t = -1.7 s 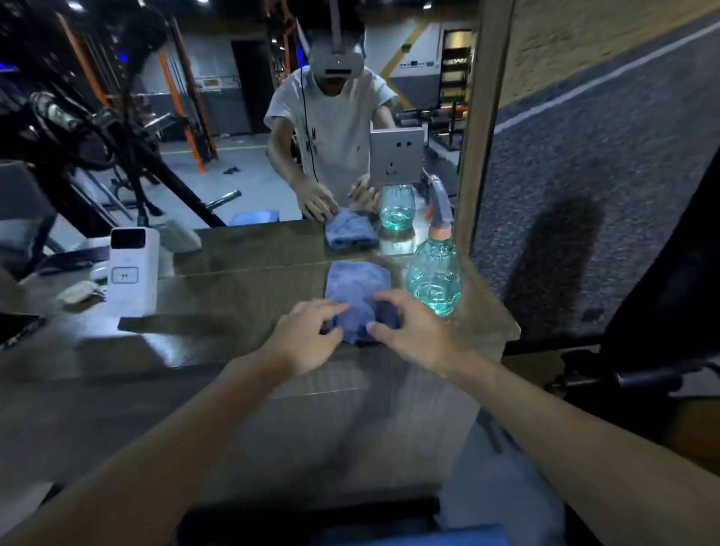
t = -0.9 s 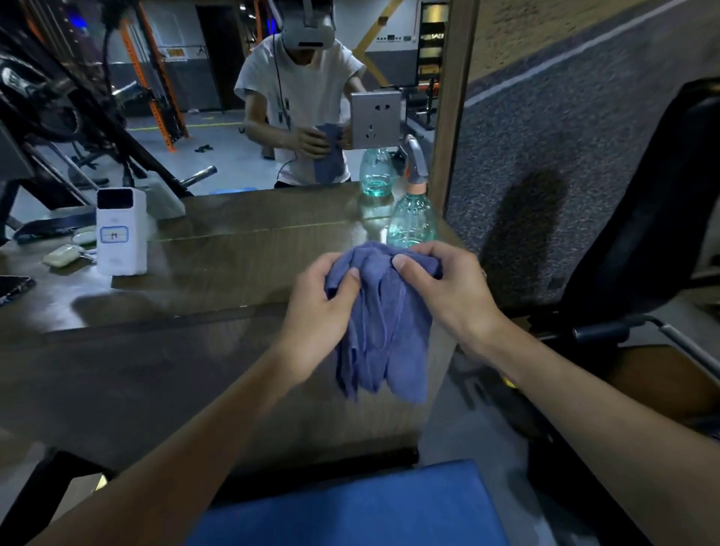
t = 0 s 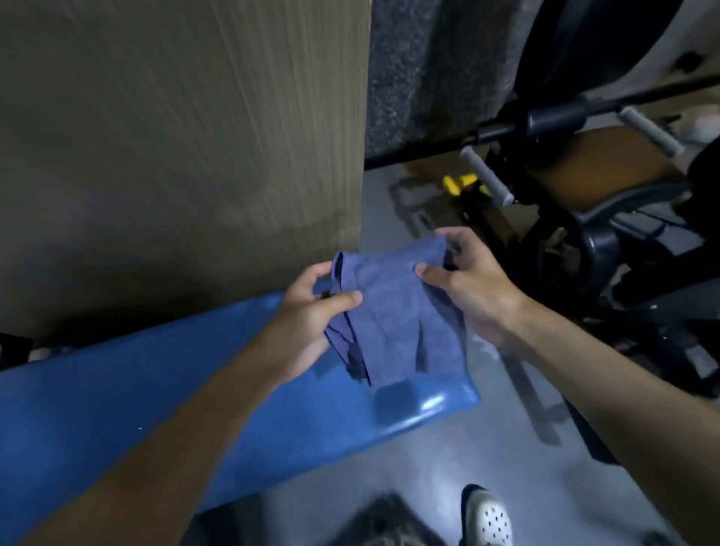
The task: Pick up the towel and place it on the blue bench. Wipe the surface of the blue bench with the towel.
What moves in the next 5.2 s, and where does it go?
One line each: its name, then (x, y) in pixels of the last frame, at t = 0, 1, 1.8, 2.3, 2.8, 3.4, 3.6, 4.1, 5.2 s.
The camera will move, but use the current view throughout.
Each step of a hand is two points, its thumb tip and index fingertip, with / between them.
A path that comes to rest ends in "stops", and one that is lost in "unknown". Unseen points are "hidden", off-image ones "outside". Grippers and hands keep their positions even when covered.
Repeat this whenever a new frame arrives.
purple-blue towel: (396, 312) (424, 377) (424, 410) (426, 363) (427, 327) (416, 338) (417, 331) (408, 335) (382, 372)
left hand: (359, 304)/(349, 275) (368, 400)/(366, 341) (362, 397)/(359, 348) (369, 394)/(356, 344) (355, 369)/(356, 337) (350, 373)/(348, 335) (345, 372)/(344, 337) (338, 369)/(337, 334) (310, 371)/(310, 334)
right hand: (419, 272)/(433, 240) (393, 371)/(402, 331) (399, 429)/(387, 385) (401, 371)/(399, 333) (408, 322)/(409, 295) (394, 334)/(390, 307) (393, 330)/(395, 302) (385, 335)/(382, 305) (359, 387)/(345, 351)

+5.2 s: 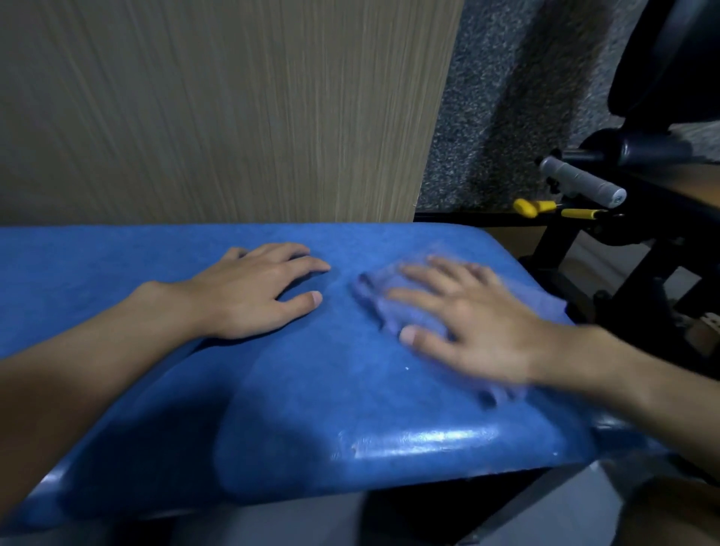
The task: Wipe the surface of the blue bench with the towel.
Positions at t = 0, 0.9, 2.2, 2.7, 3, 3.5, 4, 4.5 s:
purple-blue towel: (452, 322) (388, 361) (366, 367) (313, 243) (349, 311) (312, 258) (345, 341) (296, 249)
left hand: (318, 294)/(330, 266) (290, 292)/(306, 268) (426, 419)/(441, 335) (360, 240)/(345, 218) (405, 343)/(416, 286) (352, 269)/(357, 235) (400, 393)/(429, 320) (336, 256)/(341, 227)
right hand: (406, 331)/(384, 288) (345, 388)/(313, 336) (470, 290)/(435, 277) (468, 295)/(433, 276) (463, 291)/(439, 257) (429, 305)/(411, 271) (451, 285)/(441, 256) (438, 303)/(429, 284)

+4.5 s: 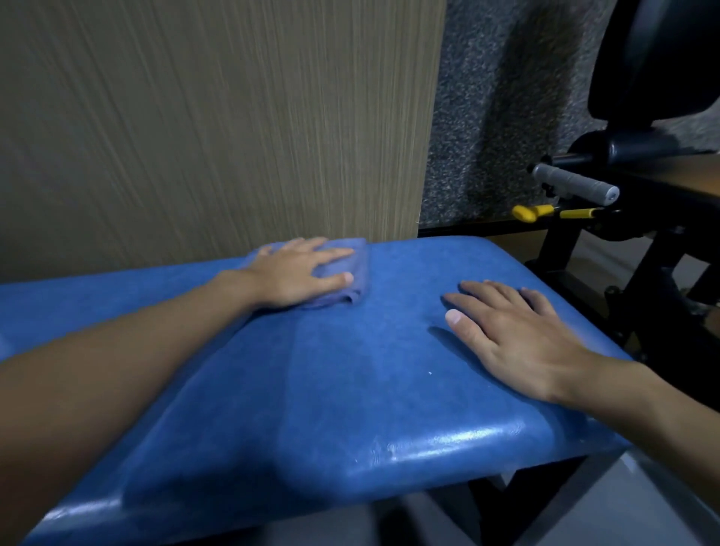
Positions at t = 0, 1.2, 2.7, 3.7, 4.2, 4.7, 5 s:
purple-blue towel: (313, 274) (301, 299) (275, 290) (241, 275) (294, 398) (223, 285) (278, 430)
left hand: (351, 276)/(352, 250) (344, 310)/(347, 275) (307, 296)/(319, 263) (273, 275)/(278, 252) (330, 436)/(368, 355) (264, 290)/(272, 264) (326, 475)/(369, 384)
right hand: (452, 310)/(440, 294) (440, 320)/(425, 303) (415, 335)/(414, 310) (379, 343)/(386, 316) (382, 332)/(391, 301) (361, 347)/(368, 319) (369, 340)/(379, 297)

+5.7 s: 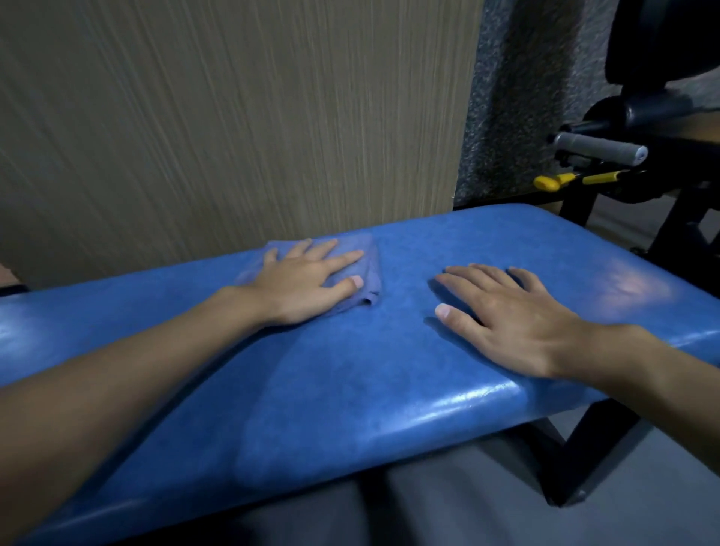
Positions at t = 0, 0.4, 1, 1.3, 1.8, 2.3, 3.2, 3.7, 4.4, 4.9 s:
purple-blue towel: (317, 276) (343, 334) (325, 340) (321, 323) (310, 326) (253, 269) (237, 272) (303, 401) (323, 314) (283, 309)
left hand: (357, 278)/(359, 251) (384, 352)/(404, 298) (377, 363)/(393, 305) (359, 335)/(375, 286) (359, 342)/(374, 291) (289, 265)/(287, 242) (266, 267)/(269, 247) (338, 416)/(370, 349) (97, 355)/(137, 316) (69, 369)/(103, 329)
right hand: (440, 309)/(433, 276) (438, 301)/(431, 276) (439, 301)/(428, 283) (440, 300)/(428, 283) (438, 301)/(428, 284) (415, 312)/(407, 289) (401, 320)/(397, 295) (400, 308)/(395, 290) (258, 319)/(281, 283) (236, 307)/(242, 281)

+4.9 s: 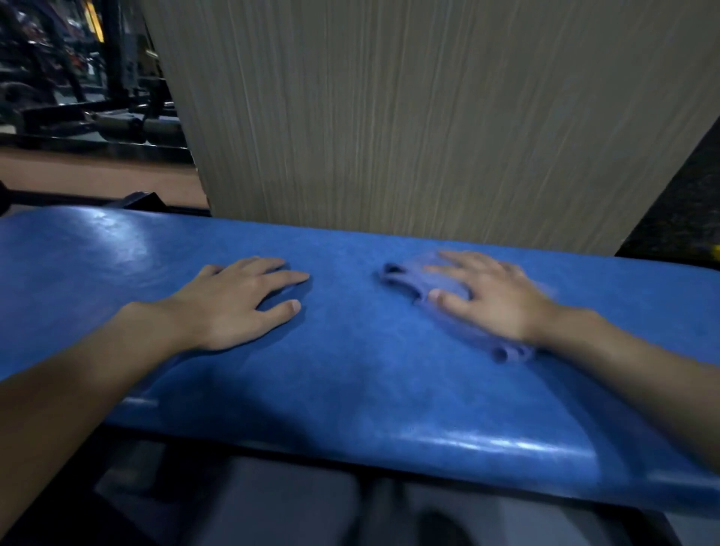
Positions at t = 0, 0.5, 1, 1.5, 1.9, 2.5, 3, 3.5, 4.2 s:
purple-blue towel: (467, 306) (376, 356) (477, 268) (351, 376) (460, 262) (364, 314) (367, 295) (319, 373) (293, 242)
left hand: (298, 298)/(306, 272) (284, 291)/(299, 271) (268, 299)/(286, 271) (251, 287)/(269, 269) (249, 295)/(270, 270) (236, 291)/(255, 272) (233, 285)/(249, 274) (336, 359)/(355, 310) (336, 241)/(329, 224)
right hand: (432, 291)/(423, 266) (335, 378)/(315, 322) (444, 249)/(448, 236) (316, 392)/(292, 336) (421, 246)/(429, 235) (332, 304)/(321, 278) (318, 290)/(321, 261) (410, 291)/(402, 273) (431, 300)/(414, 279)

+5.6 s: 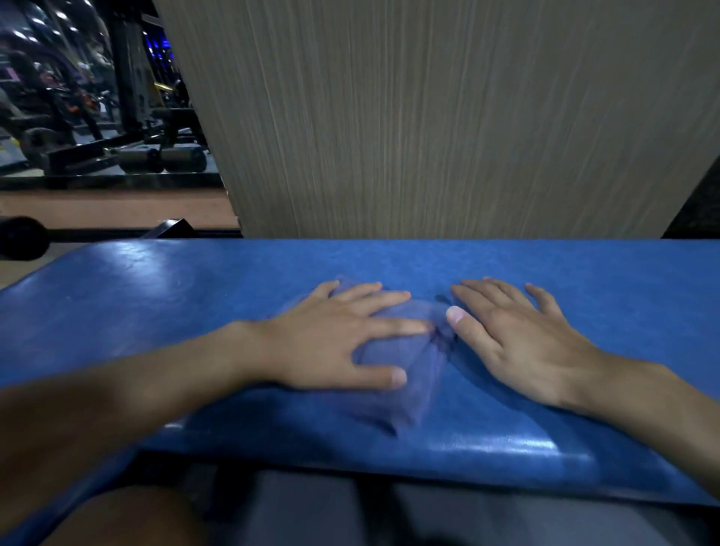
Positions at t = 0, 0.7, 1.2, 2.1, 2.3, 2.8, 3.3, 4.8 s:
purple-blue towel: (366, 349) (342, 371) (293, 254) (278, 254) (280, 277) (276, 300) (257, 315) (209, 258)
left hand: (397, 376)/(426, 318) (381, 406)/(418, 343) (320, 246)/(315, 232) (307, 248)/(302, 234) (313, 280)/(318, 256) (298, 306)/(314, 270) (286, 325)/(308, 285) (234, 253)/(237, 237)
right hand: (457, 311)/(446, 283) (446, 326)/(433, 294) (402, 327)/(403, 290) (378, 326)/(383, 289) (378, 328)/(384, 293) (342, 339)/(351, 295) (348, 337)/(348, 300) (286, 328)/(300, 293)

